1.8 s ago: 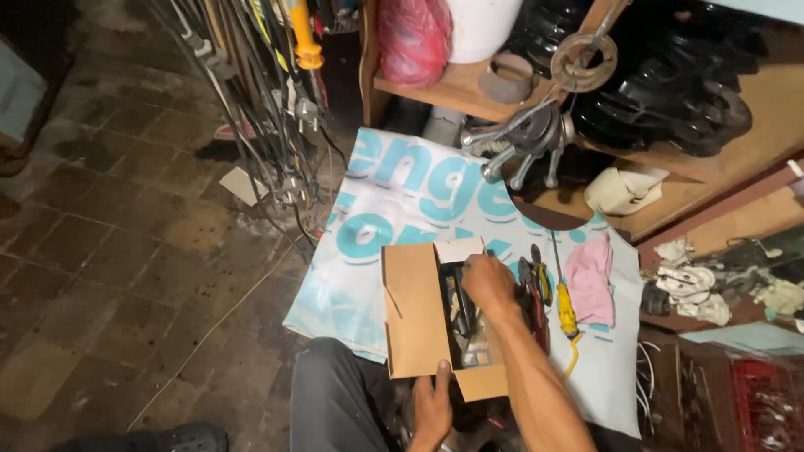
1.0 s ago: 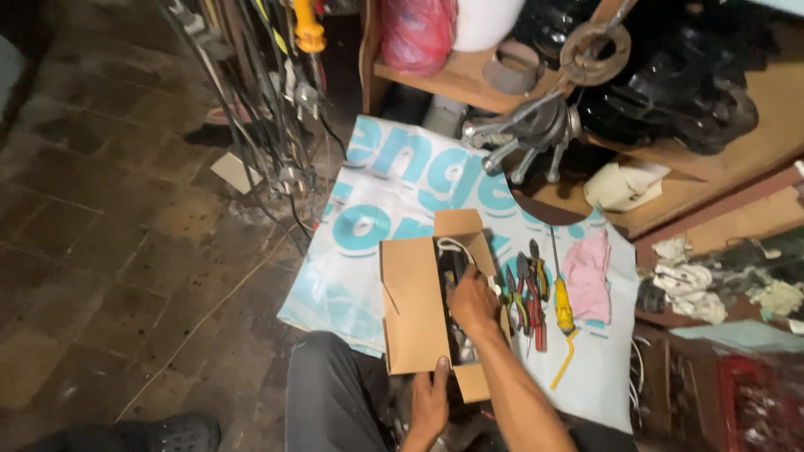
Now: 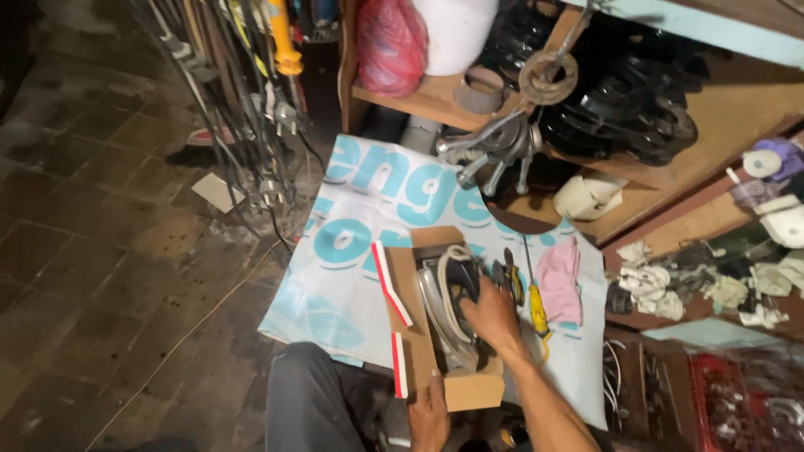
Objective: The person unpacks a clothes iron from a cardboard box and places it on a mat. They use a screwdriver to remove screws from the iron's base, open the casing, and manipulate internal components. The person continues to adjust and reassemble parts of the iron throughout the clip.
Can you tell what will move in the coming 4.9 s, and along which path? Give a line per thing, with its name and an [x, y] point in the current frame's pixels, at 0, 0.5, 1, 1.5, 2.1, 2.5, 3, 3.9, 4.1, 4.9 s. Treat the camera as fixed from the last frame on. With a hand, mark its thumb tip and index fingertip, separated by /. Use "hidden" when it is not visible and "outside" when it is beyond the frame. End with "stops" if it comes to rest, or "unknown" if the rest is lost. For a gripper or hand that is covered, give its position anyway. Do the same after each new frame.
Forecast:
cardboard box: [432, 320] [452, 314] [455, 315] [425, 254] [415, 235] stops
black clothes iron with white cord: [452, 304] [497, 310] [527, 332] [540, 300] [538, 351] [547, 401] [475, 380] [471, 402] stops
left hand: [436, 379]/[442, 382] [433, 368]/[435, 387] [434, 369]/[436, 372] [381, 308]/[377, 324] [362, 304]/[378, 314] [450, 344]/[512, 396] [438, 350]/[462, 347] [460, 412]/[477, 323] [447, 387]/[472, 330] [454, 360]/[463, 326]
right hand: [469, 302]/[476, 288] [522, 310]/[514, 294] [543, 321]/[543, 305] [543, 334]/[574, 314] [549, 368]/[549, 341] [536, 385]/[532, 370] [549, 390]/[567, 348] [512, 371]/[505, 346] [518, 357]/[504, 341] [510, 340]/[500, 316]

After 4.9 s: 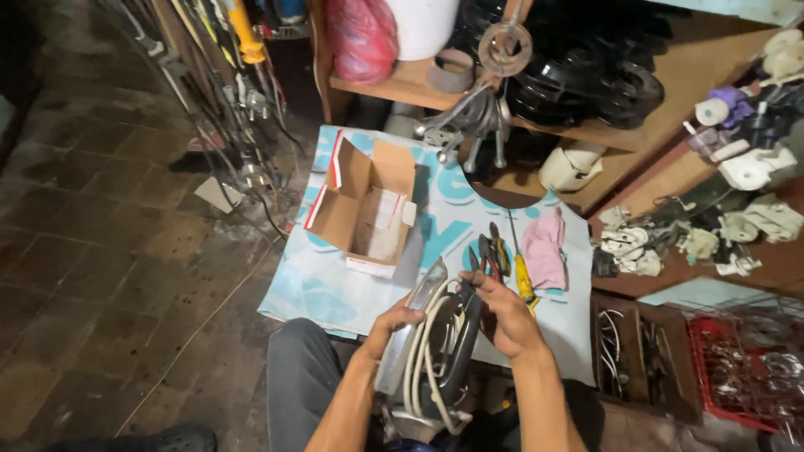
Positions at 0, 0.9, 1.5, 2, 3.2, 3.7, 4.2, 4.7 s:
black clothes iron with white cord: [433, 349] [402, 294] [355, 301] [376, 306] [397, 284] [410, 287] [369, 272] [378, 280]
left hand: [418, 313]/[431, 286] [366, 276]/[390, 271] [317, 285]/[341, 279] [341, 289]/[364, 287] [366, 275]/[380, 259] [389, 273]/[384, 240] [319, 274]/[329, 257] [326, 286]/[340, 266]
right hand: [472, 293]/[464, 273] [491, 323]/[487, 316] [477, 322]/[483, 313] [470, 313]/[476, 304] [456, 282]/[449, 254] [466, 216]/[463, 211] [524, 176]/[529, 166] [504, 242]/[541, 212]

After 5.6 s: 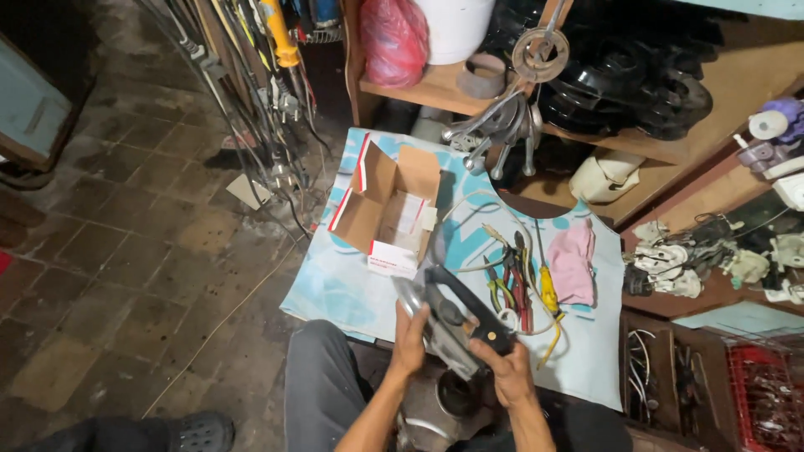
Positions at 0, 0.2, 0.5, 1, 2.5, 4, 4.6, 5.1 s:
cardboard box: [392, 207] [392, 207] [384, 210] [387, 198] outside hidden hidden hidden
black clothes iron with white cord: [452, 321] [471, 311] [468, 321] [444, 304] [449, 309] [414, 324] [410, 321] [381, 314]
left hand: [424, 311]/[418, 291] [381, 257]/[360, 274] [398, 241]/[372, 268] [363, 258]/[352, 236] outside [400, 325]/[416, 329] [394, 314]/[412, 318] [356, 307]/[387, 304]
right hand: [474, 348]/[475, 326] [486, 336]/[492, 336] [482, 351]/[489, 345] [447, 332]/[470, 308] [444, 331]/[473, 309] [445, 298]/[440, 308] [517, 269]/[496, 263] [523, 272]/[519, 277]

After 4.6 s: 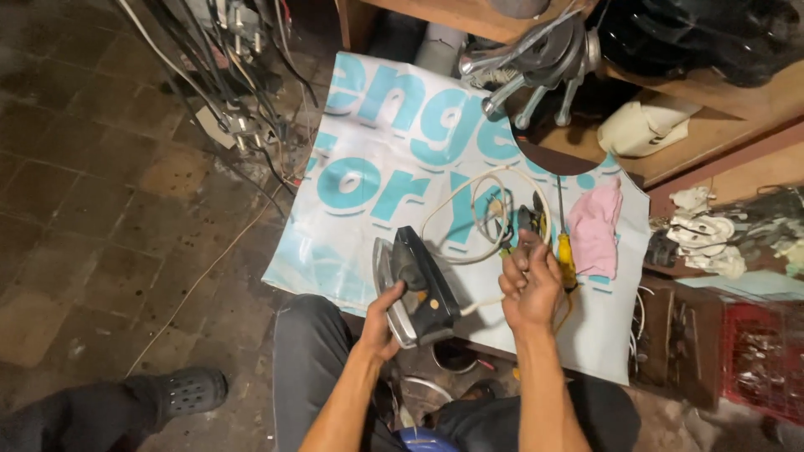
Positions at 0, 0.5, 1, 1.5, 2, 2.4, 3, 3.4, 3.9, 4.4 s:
black clothes iron with white cord: [415, 289] [383, 284] [393, 285] [396, 287] [397, 287] [397, 284] [406, 280] [414, 276] [409, 273] [408, 276]
red-handled screwdriver: [542, 283] [542, 283] [542, 283] [542, 283] [542, 283] [542, 283] [542, 283] [535, 276] [536, 353] [461, 354]
left hand: [397, 283]/[415, 283] [354, 278]/[388, 271] [375, 284]/[393, 280] [382, 285]/[399, 279] [381, 285]/[399, 280] [382, 278]/[399, 277] [373, 266]/[409, 262] [381, 261]/[422, 257] [382, 265]/[413, 260] [386, 272]/[410, 266]
right hand: [550, 245]/[523, 235] [546, 237]/[541, 242] [518, 214]/[568, 163] [533, 179]/[588, 136] [532, 207]/[555, 167] [509, 311]/[516, 302] [537, 287]/[538, 269] [531, 294]/[538, 269] [536, 334]/[536, 320] [457, 367]/[457, 341]

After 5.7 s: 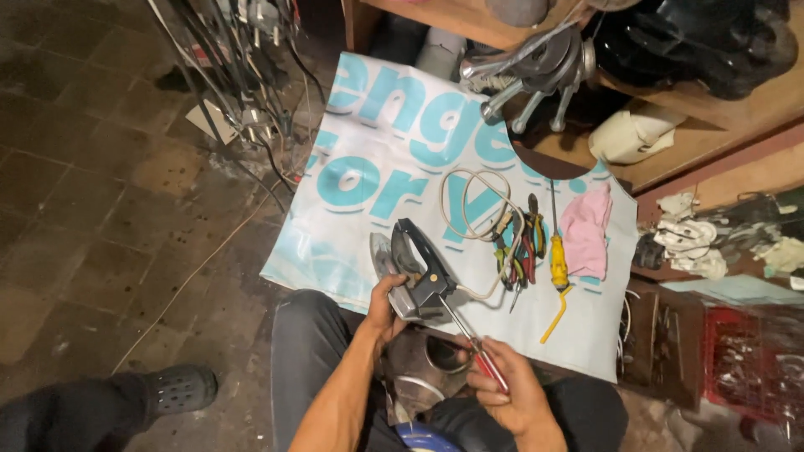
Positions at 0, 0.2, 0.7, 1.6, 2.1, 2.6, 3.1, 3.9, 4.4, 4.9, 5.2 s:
red-handled screwdriver: [479, 349] [468, 338] [465, 333] [478, 322] [476, 314] [477, 313] [503, 333] [493, 371] [465, 348] [469, 349] [528, 326]
left hand: [399, 279]/[417, 274] [399, 279]/[417, 274] [398, 276]/[417, 273] [408, 272]/[421, 273] [410, 272]/[422, 273] [417, 270]/[396, 271] [415, 267]/[393, 268] [400, 270]/[417, 269] [394, 272]/[411, 268] [398, 273]/[413, 268] [400, 275]/[416, 267]
right hand: [486, 343]/[460, 339] [467, 356]/[468, 332] [467, 355]/[466, 332] [478, 342]/[481, 329] [477, 322]/[474, 320] [469, 315]/[477, 310] [469, 306]/[474, 307] [492, 356]/[488, 318] [453, 359]/[458, 327] [456, 360]/[459, 328] [516, 331]/[517, 313]

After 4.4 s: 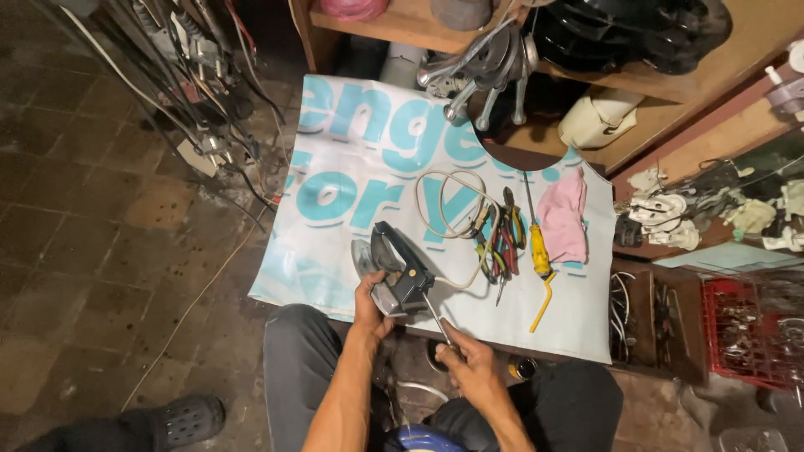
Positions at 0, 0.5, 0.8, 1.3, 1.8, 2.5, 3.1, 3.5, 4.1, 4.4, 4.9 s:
red-handled screwdriver: [447, 339] [450, 339] [512, 314] [520, 292] stops
yellow-handled screwdriver: [536, 237] [536, 237] [536, 237] [534, 233] [502, 377] [482, 374] [488, 365] [494, 364] [507, 342] [506, 340] [516, 337]
left hand: [379, 274]/[396, 269] [383, 275]/[398, 269] [385, 276]/[401, 268] [381, 270]/[397, 269] [385, 270]/[399, 265] [386, 272]/[400, 267] [390, 272]/[404, 268] [394, 273]/[408, 270] stops
right hand: [440, 351]/[444, 321] [442, 352]/[444, 322] [503, 320]/[504, 304] [527, 256]/[542, 243] [500, 400]/[506, 369] [486, 400]/[484, 374] [493, 390]/[491, 364] [502, 379]/[517, 359] [501, 352]/[508, 339] [491, 340]/[497, 324] [489, 320]/[493, 320]

